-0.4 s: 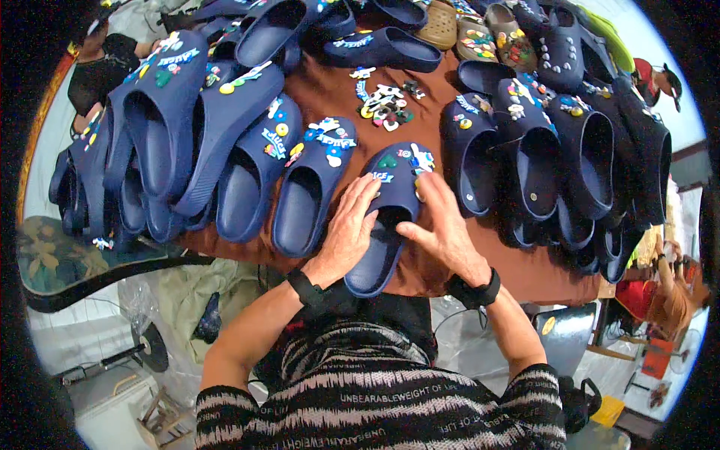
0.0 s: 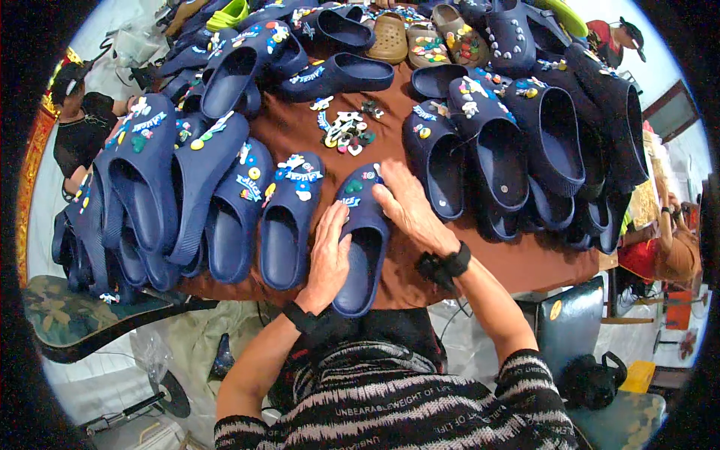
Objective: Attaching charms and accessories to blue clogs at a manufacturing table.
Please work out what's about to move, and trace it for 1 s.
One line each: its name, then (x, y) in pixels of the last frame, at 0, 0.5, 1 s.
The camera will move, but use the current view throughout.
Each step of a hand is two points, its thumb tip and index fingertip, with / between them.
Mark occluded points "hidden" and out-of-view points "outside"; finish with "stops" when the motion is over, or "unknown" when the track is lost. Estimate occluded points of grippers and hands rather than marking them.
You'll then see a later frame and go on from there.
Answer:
right hand: (377, 195)/(386, 163) (397, 190)/(400, 171) (377, 273)/(398, 225)

